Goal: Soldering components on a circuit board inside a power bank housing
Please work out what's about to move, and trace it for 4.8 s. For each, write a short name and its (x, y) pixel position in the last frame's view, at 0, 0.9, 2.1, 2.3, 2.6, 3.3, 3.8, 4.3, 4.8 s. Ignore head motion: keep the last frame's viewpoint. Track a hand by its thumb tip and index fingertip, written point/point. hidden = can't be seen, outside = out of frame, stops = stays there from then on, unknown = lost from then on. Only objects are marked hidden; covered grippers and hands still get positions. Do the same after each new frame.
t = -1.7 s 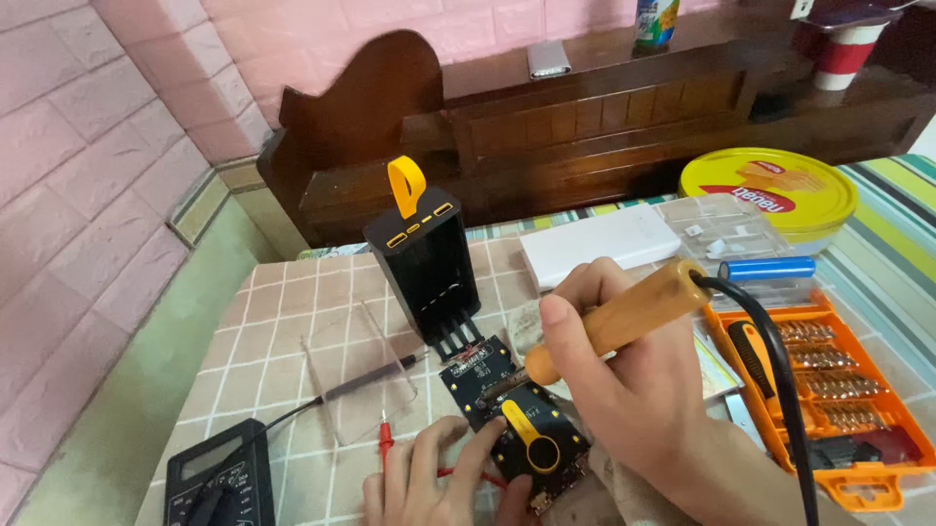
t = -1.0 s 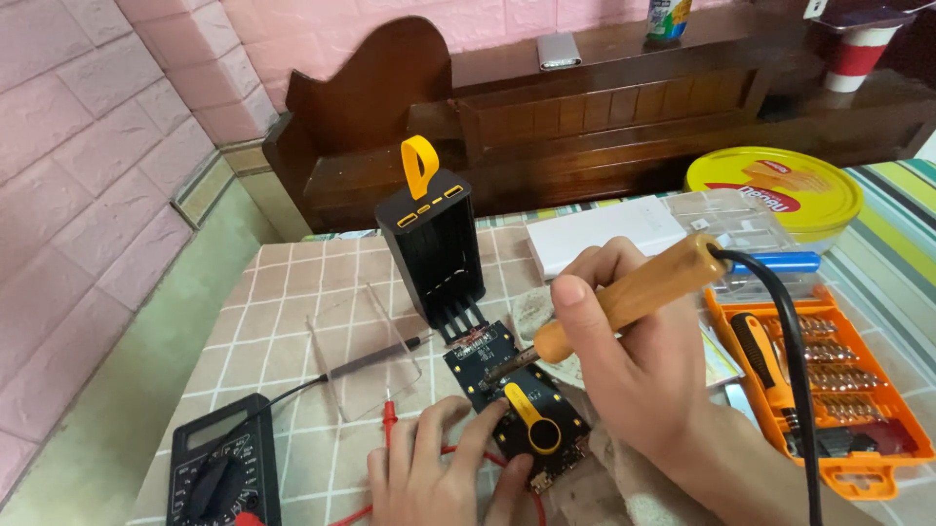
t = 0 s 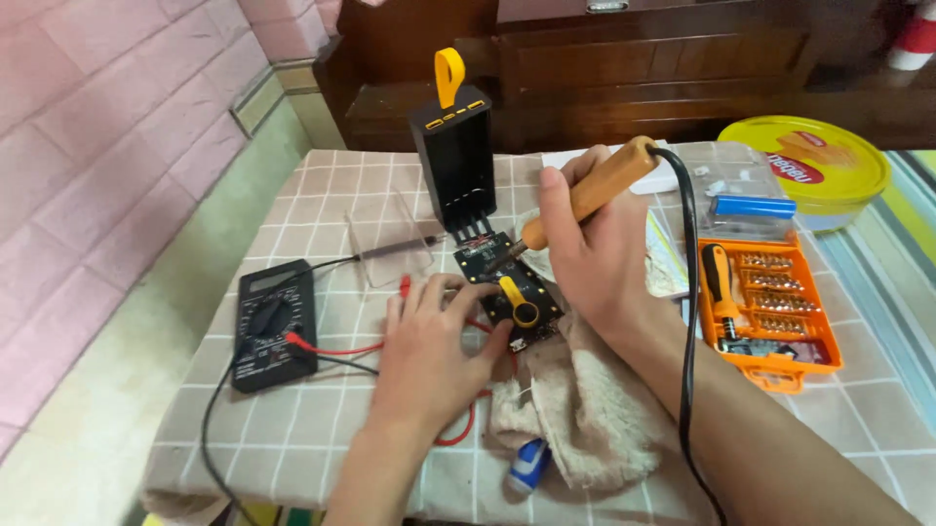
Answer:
left hand: (509, 327)/(495, 291) (511, 324)/(493, 287) (487, 322)/(477, 300) (487, 322)/(475, 299) (487, 321)/(474, 295) (489, 316)/(480, 298) stops

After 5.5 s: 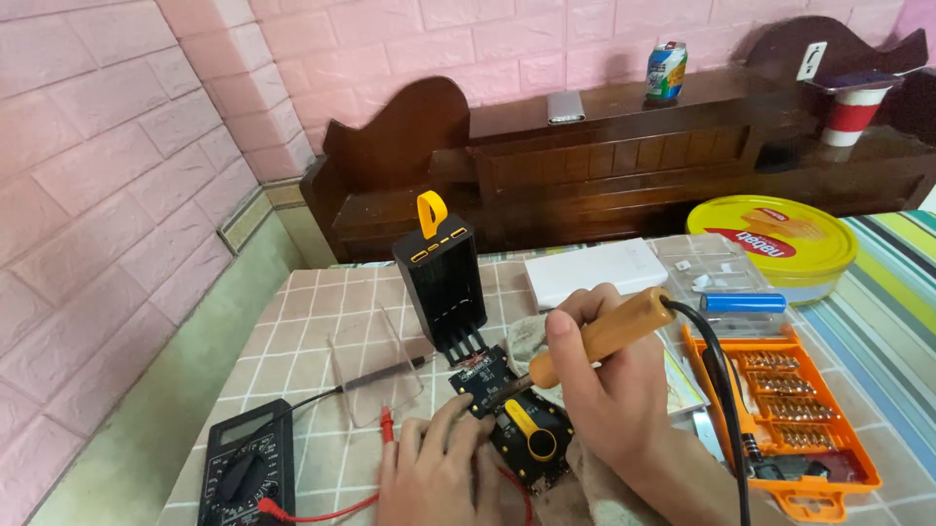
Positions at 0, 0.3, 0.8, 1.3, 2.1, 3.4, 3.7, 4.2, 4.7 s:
wooden-handled soldering iron: (585, 346) (604, 343) (614, 345) (643, 357) (630, 385) (622, 398) stops
right hand: (560, 314)/(562, 336) (576, 307)/(575, 342) (585, 307)/(585, 338) (624, 323)/(610, 358) (592, 351)/(603, 373) (587, 362)/(602, 389) stops

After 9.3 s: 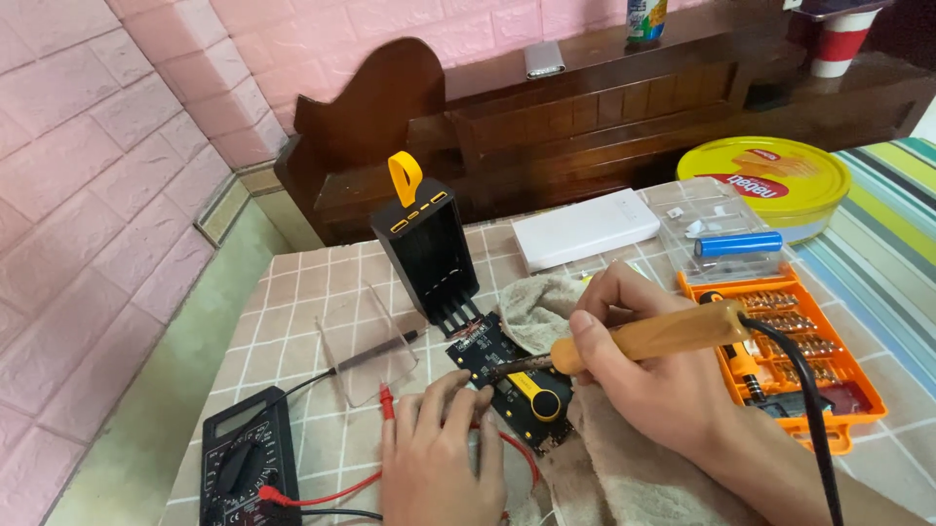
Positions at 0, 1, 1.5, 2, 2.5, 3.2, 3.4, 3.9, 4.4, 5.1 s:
wooden-handled soldering iron: (614, 346) (613, 344) (612, 345) (610, 344) (609, 343) (607, 347) (608, 343) (629, 339) (654, 339) (651, 339)
right hand: (574, 313)/(594, 340) (574, 312)/(592, 338) (571, 315)/(589, 341) (569, 311)/(590, 340) (569, 313)/(589, 340) (569, 317)/(586, 339) (572, 313)/(589, 337) (591, 309)/(610, 333) (609, 297)/(616, 352) (607, 298)/(615, 348)

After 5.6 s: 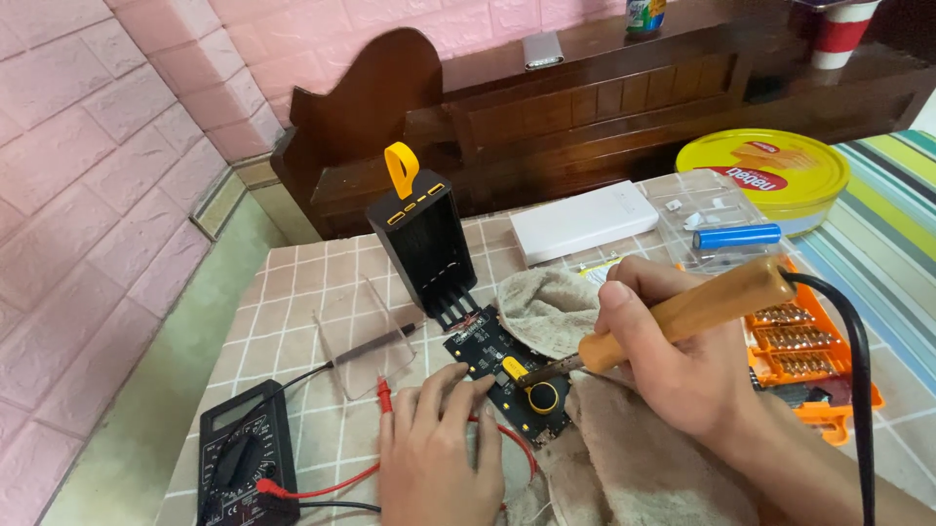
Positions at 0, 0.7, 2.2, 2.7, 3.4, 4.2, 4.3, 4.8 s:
wooden-handled soldering iron: (649, 330) (648, 330) (687, 280) (558, 310) (526, 354) (518, 324) (517, 319) (509, 288)
black power bank housing with yellow strap: (424, 244) (424, 244) (424, 244) (424, 245) (298, 148) (414, 271) (422, 268) (395, 293)
black circuit board with yellow piece: (509, 374) (508, 375) (508, 371) (508, 371) (451, 311) (498, 373) (510, 353) (496, 357)
left hand: (487, 414)/(490, 383) (489, 416)/(491, 383) (422, 380)/(431, 346) (423, 244)/(407, 236) (283, 133)/(285, 158) (386, 246)/(387, 261) (415, 259)/(403, 268) (438, 320)/(385, 312)
right hand: (607, 286)/(625, 339) (609, 286)/(611, 339) (686, 228)/(655, 272) (538, 306)/(522, 282) (551, 411)/(491, 333) (538, 378)/(483, 347) (539, 369)/(483, 328) (507, 372)/(455, 321)

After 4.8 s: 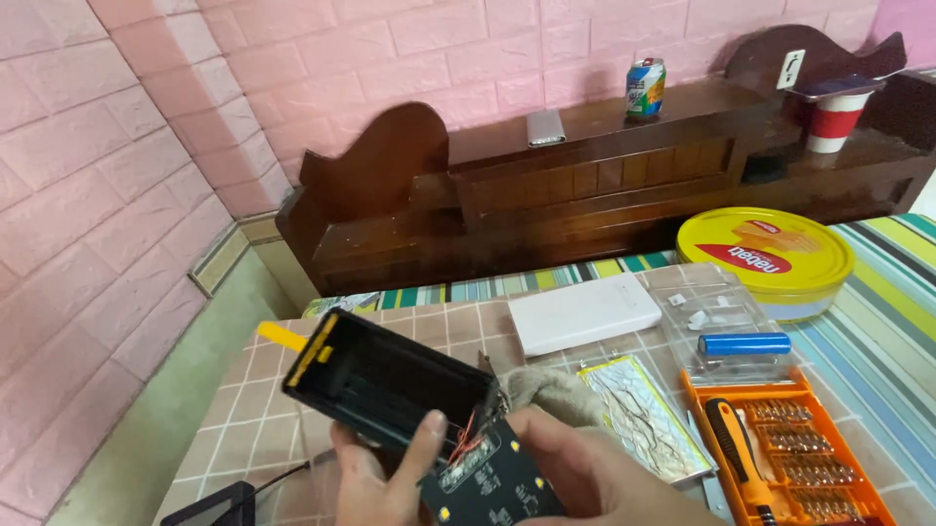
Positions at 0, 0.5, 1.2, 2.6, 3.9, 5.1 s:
wooden-handled soldering iron: (509, 415) (509, 415) (518, 466) (631, 399) (648, 385) (637, 373)
black power bank housing with yellow strap: (389, 386) (313, 408) (355, 427) (444, 371) (430, 363) (420, 364)
black circuit board with yellow piece: (493, 485) (426, 518) outside (471, 483) (454, 469) (457, 470)
left hand: (432, 420)/(378, 403) (327, 421)/(323, 423) (283, 430)/(385, 392) (414, 421)/(441, 412) (372, 361)/(390, 330) (372, 393)/(372, 374)
right hand: outside/(449, 441) outside/(473, 515) (542, 508)/(512, 514) (652, 327)/(653, 375) (700, 310)/(653, 364) (682, 308)/(635, 357)

